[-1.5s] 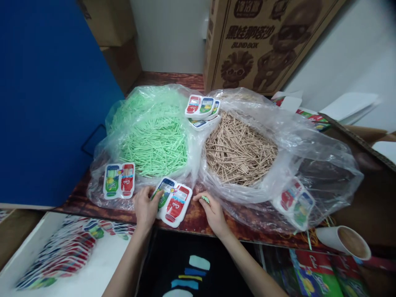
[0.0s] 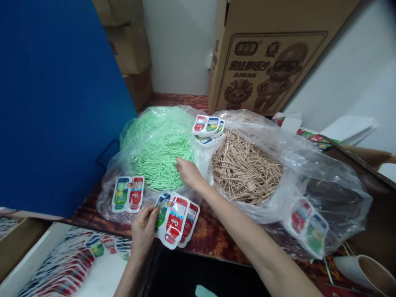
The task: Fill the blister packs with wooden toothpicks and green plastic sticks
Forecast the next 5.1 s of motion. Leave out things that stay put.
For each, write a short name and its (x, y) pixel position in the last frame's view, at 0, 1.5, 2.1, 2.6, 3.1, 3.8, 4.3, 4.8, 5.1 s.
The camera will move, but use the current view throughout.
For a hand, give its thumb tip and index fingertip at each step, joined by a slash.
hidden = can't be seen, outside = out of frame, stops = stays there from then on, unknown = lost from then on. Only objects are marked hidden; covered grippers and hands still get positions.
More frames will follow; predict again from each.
red and green soda-print pack: (171, 219) (188, 223) (196, 232) (212, 240) (213, 244) (214, 242) (217, 228) (213, 230) (213, 223)
bunch of green plastic sticks: hidden (220, 212) (222, 215) (232, 200) (222, 201) (226, 201) hidden hidden hidden
left hand: (158, 209)/(159, 211) (176, 208)/(176, 210) (184, 215)/(187, 217) (200, 219)/(203, 224) (204, 221)/(205, 224) (204, 220)/(205, 219) (204, 219)/(204, 212) (211, 225)/(212, 225) (215, 224)/(212, 221)
right hand: (177, 167)/(177, 169) (214, 211)/(206, 211) (215, 214)/(209, 214) (227, 197)/(223, 196) (222, 194)/(222, 193) (224, 196)/(220, 196) (224, 220)/(215, 204) (214, 216)/(217, 224) (216, 211)/(218, 220)

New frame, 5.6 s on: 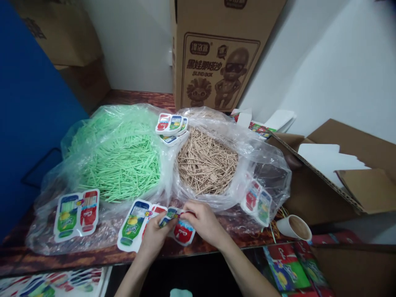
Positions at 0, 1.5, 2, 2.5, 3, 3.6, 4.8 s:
red and green soda-print pack: (178, 225) (167, 222) (165, 222) (165, 223) (151, 216) stops
bunch of wooden toothpicks: hidden hidden (221, 147) (217, 149) (212, 151) (181, 212) (183, 215)
left hand: (180, 220)/(177, 224) (171, 222)/(167, 226) (169, 222)/(165, 225) (168, 222)/(166, 226) (152, 216)/(150, 217) stops
right hand: (181, 213)/(185, 221) (214, 160)/(210, 161) (216, 148)/(217, 145) (213, 149)/(215, 147) (207, 150)/(207, 149) (178, 212)/(174, 215) (178, 215)/(172, 218)

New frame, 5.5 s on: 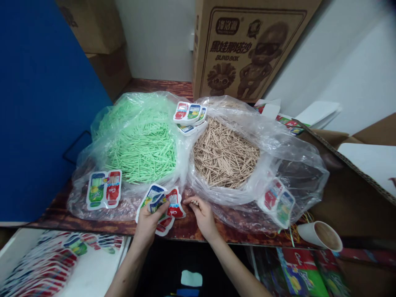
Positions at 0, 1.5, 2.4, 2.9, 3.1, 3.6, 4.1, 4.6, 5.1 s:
red and green soda-print pack: (168, 203) (174, 208) (167, 203) (170, 202) (171, 203) (174, 204) (178, 209) (181, 213) (175, 205)
bunch of wooden toothpicks: (195, 202) hidden (201, 207) (202, 209) (203, 208) (203, 208) (205, 201) (194, 190) hidden
left hand: (170, 204)/(167, 203) (178, 211)/(176, 211) (169, 206)/(167, 203) (171, 204)/(169, 206) (174, 205)/(170, 207) (177, 205)/(175, 206) (179, 211)/(179, 211) (184, 214)/(184, 212) (176, 204)/(179, 209)
right hand: (190, 203)/(185, 204) (221, 157)/(220, 158) (198, 207)/(192, 210) (198, 208)/(193, 210) (198, 208)/(193, 210) (198, 208)/(193, 210) (200, 199)/(197, 201) (192, 188)/(190, 193) (188, 198)/(183, 204)

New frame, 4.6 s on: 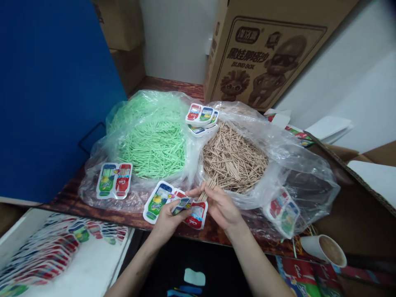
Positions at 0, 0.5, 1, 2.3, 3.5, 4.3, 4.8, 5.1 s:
red and green soda-print pack: (190, 210) (184, 202) (166, 201) (110, 180) stops
bunch of green plastic sticks: hidden hidden hidden hidden hidden (179, 138) (180, 130) (184, 142)
left hand: (192, 212)/(191, 210) (186, 202)/(187, 206) (160, 195)/(160, 197) (143, 195)/(127, 183) (142, 195)/(135, 185) (143, 195)/(139, 187) stops
right hand: (205, 187)/(202, 191) (200, 197)/(194, 202) (198, 197)/(191, 190) (162, 159)/(164, 155) (165, 156)/(166, 155) (172, 135)/(173, 133) (180, 135)/(176, 131) (181, 144)/(178, 143)

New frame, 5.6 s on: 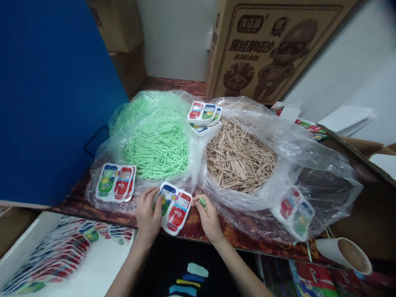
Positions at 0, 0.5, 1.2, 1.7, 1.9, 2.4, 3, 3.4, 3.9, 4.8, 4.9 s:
red and green soda-print pack: (173, 208) (172, 208) (168, 205) (167, 204) (166, 204) (169, 211) (195, 232) (201, 222) (204, 214) (202, 223) (203, 223)
bunch of green plastic sticks: (202, 201) (204, 204) (201, 204) (202, 204) (202, 204) (201, 203) (201, 187) (194, 199) hidden hidden hidden
left hand: (159, 197)/(160, 190) (164, 195)/(160, 187) (158, 194)/(156, 198) (157, 193)/(157, 196) (156, 193)/(156, 195) (161, 197)/(162, 198) (188, 207)/(189, 213) (188, 206)/(191, 206) (190, 204)/(192, 202) (202, 219)/(202, 208) (206, 222)/(204, 219)
right hand: (197, 201)/(192, 202) (199, 202)/(193, 202) (197, 202)/(190, 202) (196, 202)/(191, 203) (196, 202)/(190, 203) (197, 201)/(192, 203) (201, 176)/(197, 182) (196, 203)/(190, 187) (204, 206)/(195, 197) (208, 206)/(196, 204) (210, 207)/(198, 194)

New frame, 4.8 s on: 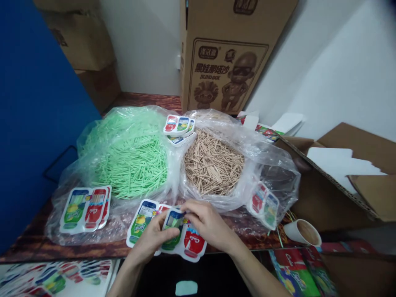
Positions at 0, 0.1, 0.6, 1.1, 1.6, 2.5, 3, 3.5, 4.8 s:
red and green soda-print pack: (184, 233) (185, 233) (187, 231) (181, 223) (183, 221) (175, 220) (174, 220) (169, 218) (157, 216)
bunch of wooden toothpicks: hidden hidden hidden hidden hidden hidden (226, 159) (230, 161) (193, 214)
left hand: (182, 229)/(182, 218) (186, 232)/(185, 229) (186, 225)/(187, 220) (187, 220)/(183, 216) (185, 217)/(183, 216) (178, 218)/(176, 218) (179, 218)/(175, 220) (173, 216)/(170, 215) (160, 215)/(156, 213)
right hand: (186, 215)/(175, 215) (189, 215)/(176, 204) (188, 208)/(201, 218) (185, 208)/(195, 218) (190, 214)/(192, 213) (212, 174)/(214, 171) (223, 162)/(223, 165) (224, 159)/(226, 160) (189, 216)/(184, 217)

